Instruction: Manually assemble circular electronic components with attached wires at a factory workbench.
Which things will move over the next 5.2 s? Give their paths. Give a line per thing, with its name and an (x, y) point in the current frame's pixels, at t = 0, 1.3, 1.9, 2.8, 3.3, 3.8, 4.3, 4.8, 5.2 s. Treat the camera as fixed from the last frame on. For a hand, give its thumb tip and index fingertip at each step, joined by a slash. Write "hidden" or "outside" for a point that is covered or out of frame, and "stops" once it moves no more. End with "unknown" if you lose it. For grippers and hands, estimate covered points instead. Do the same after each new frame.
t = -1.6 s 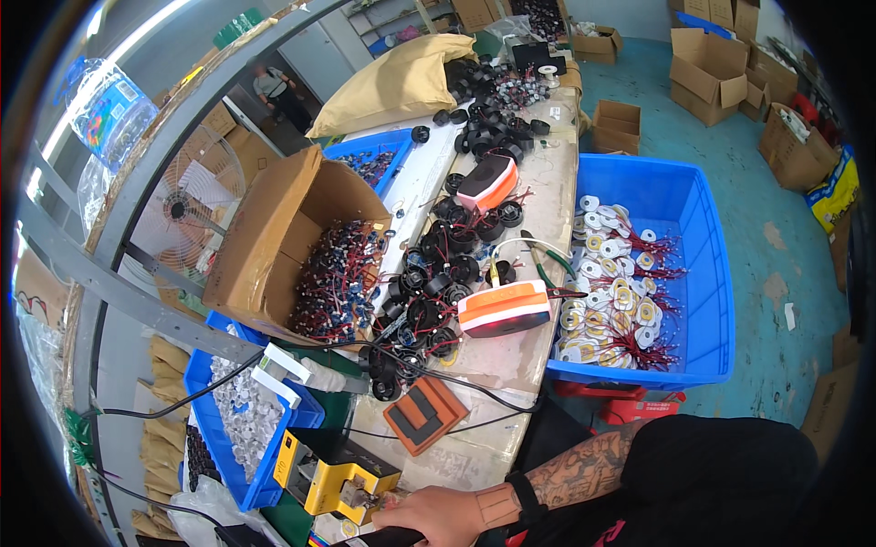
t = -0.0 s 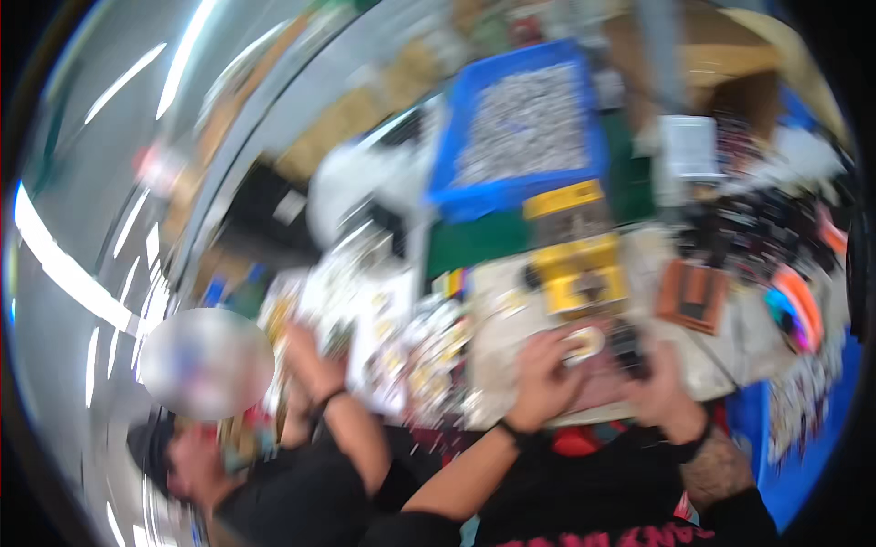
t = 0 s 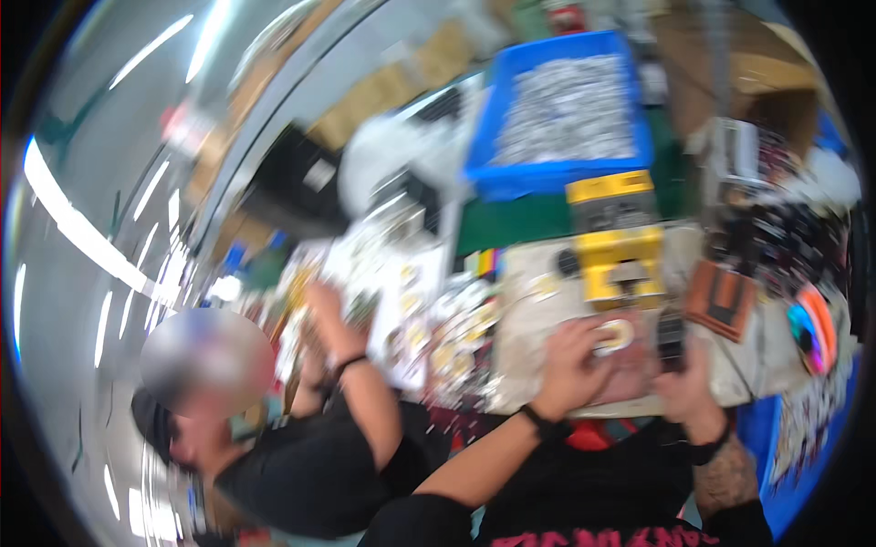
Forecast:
black electric screwdriver: (671, 341) (626, 333) (596, 330) (664, 345) (647, 352) (649, 353) (644, 356) (619, 365) (630, 362)
white and yellow wired LED disc: (613, 335) hidden hidden (587, 337) stops
left hand: (610, 358)/(611, 334) (596, 366)/(590, 347) (592, 365)/(584, 354) (228, 58)/(235, 43) (272, 36)/(287, 45) (276, 35)/(281, 37) (276, 30)/(290, 38) (277, 26)/(293, 34) (287, 22)/(292, 43)
right hand: (653, 375)/(651, 329) (610, 366)/(628, 324) (586, 366)/(605, 323) (653, 389)/(668, 350) (646, 393)/(655, 347) (645, 391)/(654, 344) (642, 396)/(649, 350) (623, 400)/(634, 341) (632, 403)/(636, 360)

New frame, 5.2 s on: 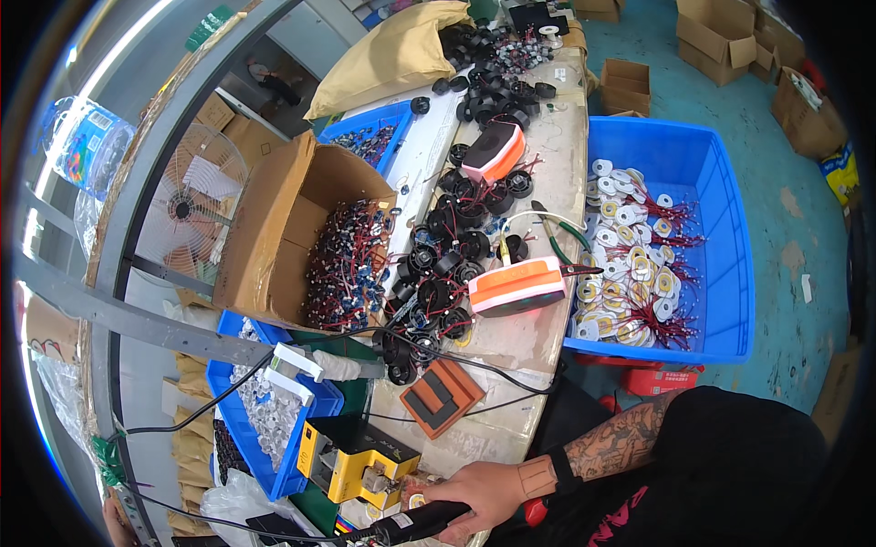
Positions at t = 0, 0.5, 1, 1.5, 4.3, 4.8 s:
black electric screwdriver: (419, 521) (418, 519) (419, 512) (426, 518) (309, 492) (326, 492)
left hand: (108, 493)/(120, 497) (106, 494)/(115, 493) (106, 491)/(113, 488) (108, 495)/(111, 489) outside (484, 509)/(434, 500)
right hand: (447, 537)/(429, 508) (446, 535)/(424, 503) (443, 526)/(419, 496) (451, 532)/(418, 500) (330, 533)/(327, 476) (337, 525)/(340, 482)

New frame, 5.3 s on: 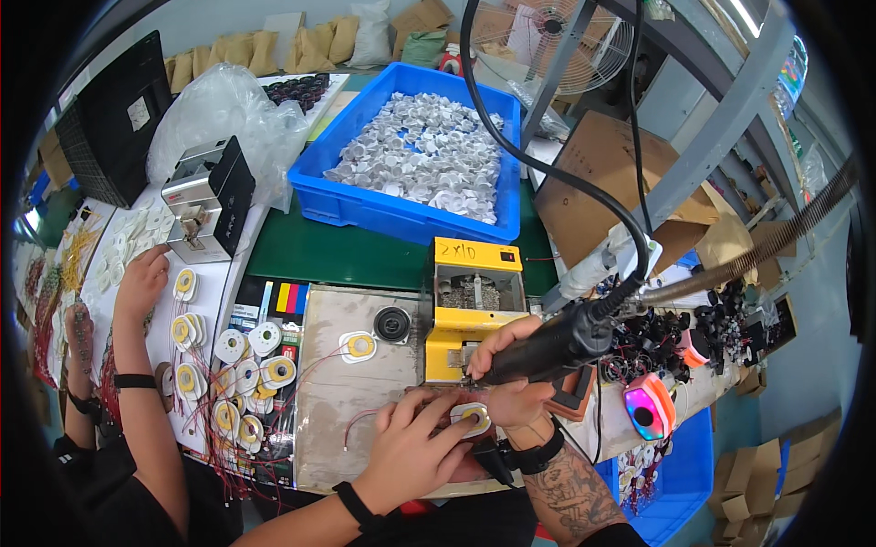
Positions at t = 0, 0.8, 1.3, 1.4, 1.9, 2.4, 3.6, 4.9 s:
black electric screwdriver: (547, 349) (549, 400) (540, 412) (534, 412) (513, 402) (595, 442) (629, 424) (557, 340)
white and yellow wired LED disc: (471, 417) (454, 426) (451, 431) (449, 431) (402, 399) (357, 363) (379, 376) (379, 376)
white and yellow wired LED disc: (278, 371) (278, 371) (278, 371) (278, 371) (278, 371) (278, 371) (288, 369) (442, 435)
left hand: (465, 449)/(471, 427) (460, 443)/(455, 411) (458, 443)/(450, 425) (458, 443)/(450, 425) (457, 439)/(451, 416) (368, 383)/(350, 346) (282, 394)/(274, 377) (442, 465)/(445, 443)
right hand: (549, 402)/(495, 342) (557, 447)/(494, 389) (538, 462)/(482, 398) (531, 460)/(480, 400) (491, 454)/(468, 390) (613, 482)/(556, 430) (625, 457)/(594, 417) (572, 389)/(515, 333)

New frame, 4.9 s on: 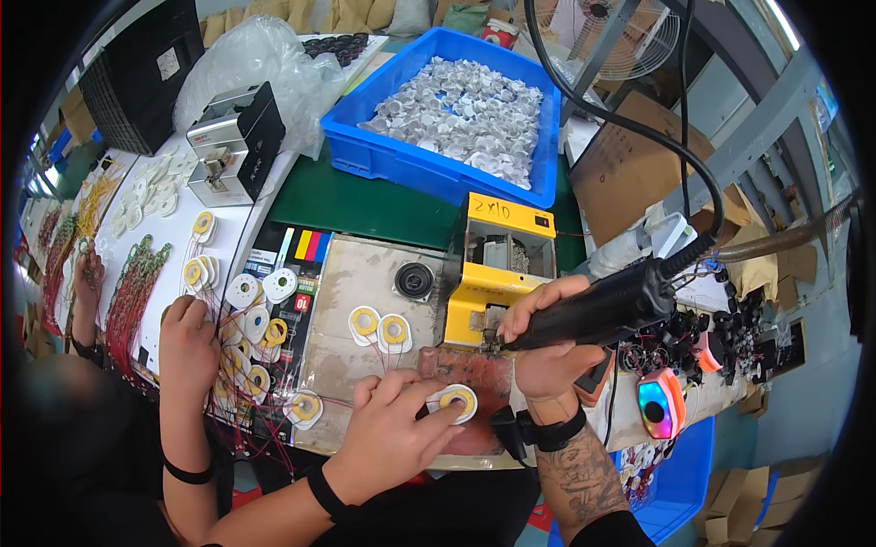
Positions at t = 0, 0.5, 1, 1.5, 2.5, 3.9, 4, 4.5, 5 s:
black electric screwdriver: (591, 310) (597, 300) (638, 305) (594, 327) (613, 275) (614, 300) (609, 262) (656, 413) (652, 440)
white and yellow wired LED disc: (456, 402) (468, 399) (473, 396) stops
left hand: (450, 434)/(457, 411) (464, 425)/(473, 404) (468, 422)/(473, 406) (470, 413)/(477, 397) (471, 412)/(476, 397) (471, 413)/(475, 397) (471, 413)/(476, 397) (411, 268)/(381, 171) (319, 152)/(336, 156)
right hand: (604, 362)/(546, 300) (645, 334)/(542, 311) (676, 353)/(580, 302) (603, 377)/(542, 312) (618, 314)/(568, 266) (636, 336)/(562, 292) (636, 302)/(562, 272) (662, 456)/(606, 405) (650, 473)/(607, 426)

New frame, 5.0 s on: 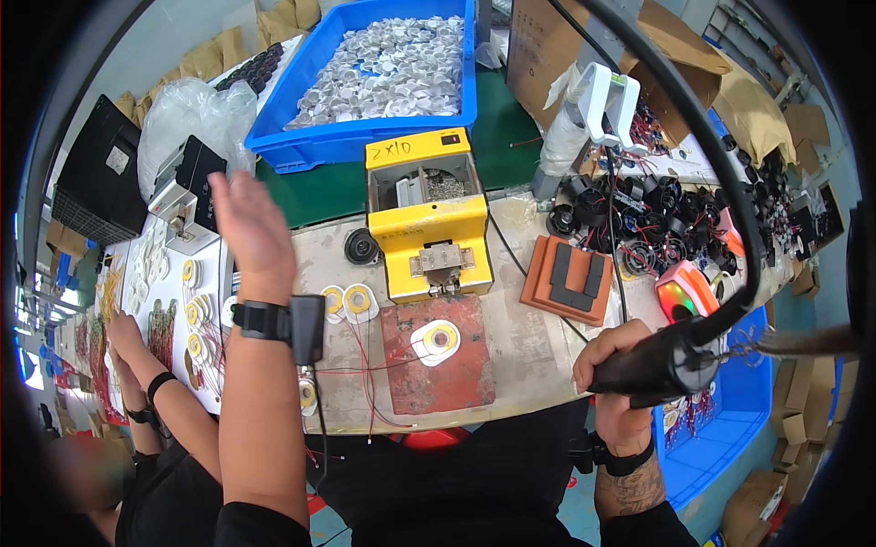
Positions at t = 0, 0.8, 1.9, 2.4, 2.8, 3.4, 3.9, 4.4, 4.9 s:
black electric screwdriver: (654, 366) (647, 327) (641, 309) (616, 319) (604, 258) (556, 212) (532, 207) (572, 234) (540, 237)
white and yellow wired LED disc: (437, 342) (437, 342) (440, 344) (433, 354) (407, 365) stops
left hand: (223, 177)/(257, 167) (281, 224)/(255, 199) (438, 356)/(422, 306) (450, 428)/(442, 317) (438, 377)/(416, 299) (449, 317)/(446, 277) (443, 309)/(446, 256) (449, 332)/(446, 260) (437, 323)/(447, 261)
right hand: (648, 419)/(600, 353) (631, 394)/(582, 323) (538, 334)/(573, 299) (524, 341)/(558, 305) (489, 294)/(517, 272) (474, 229)/(488, 228) (466, 239)/(481, 234) (489, 247)/(503, 243) (449, 261)/(467, 244)

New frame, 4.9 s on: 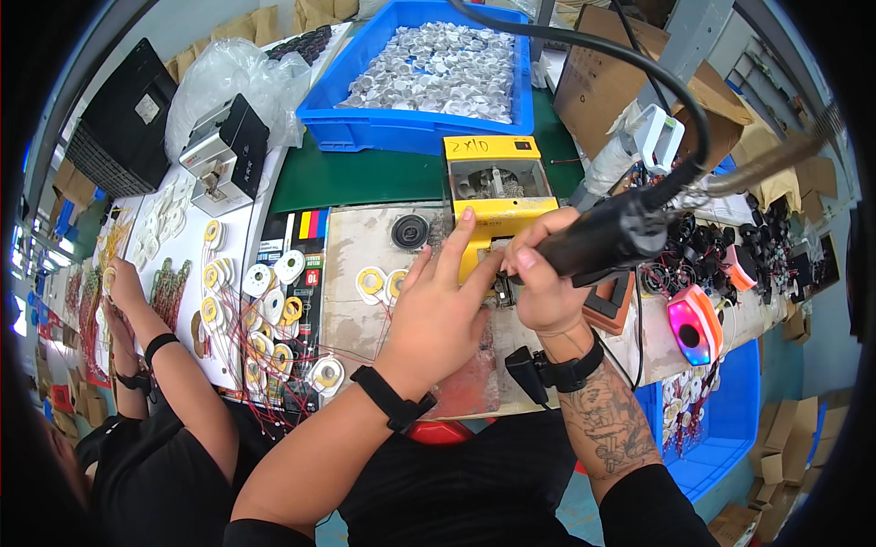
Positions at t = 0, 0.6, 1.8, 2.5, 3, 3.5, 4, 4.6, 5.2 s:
black electric screwdriver: (595, 239) (623, 226) (668, 342) (651, 348) (646, 349) (640, 353) (668, 350) (717, 297) (696, 257)
left hand: (479, 313)/(501, 253) (480, 315)/(500, 255) (505, 311)/(519, 201) (497, 295)/(516, 200) (494, 295)/(515, 205) (493, 299)/(515, 201) (466, 312)/(448, 216) (368, 381)/(362, 367) (368, 373)/(368, 372)
right hand: (516, 250)/(531, 238) (569, 235)/(565, 231) (604, 366)/(618, 348) (588, 366)/(599, 355) (580, 371)/(599, 346) (577, 376)/(596, 350) (608, 361)/(625, 340) (670, 281)/(680, 287) (666, 250)/(673, 259)

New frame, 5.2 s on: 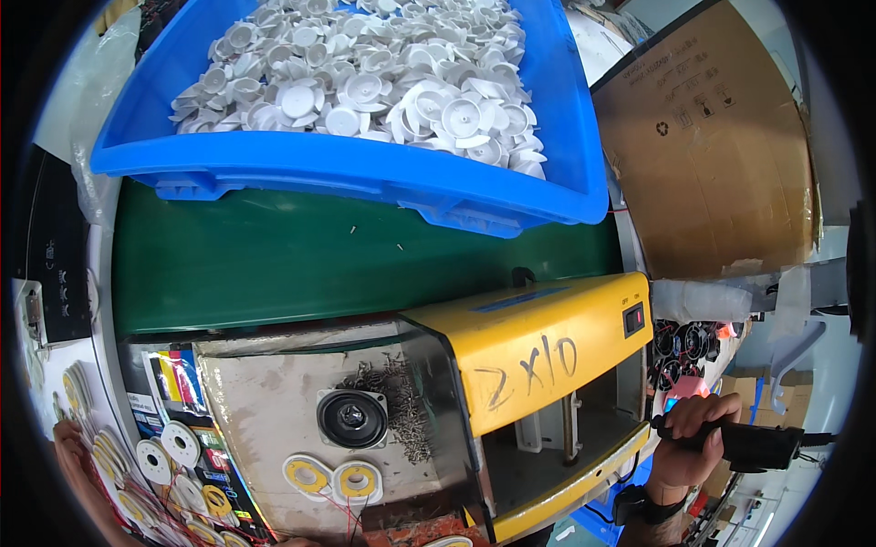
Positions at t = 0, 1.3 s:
black electric screwdriver: (742, 444) (757, 455)
left hand: outside outside/(369, 546)
right hand: (719, 430)/(714, 413) (734, 470)/(735, 442)

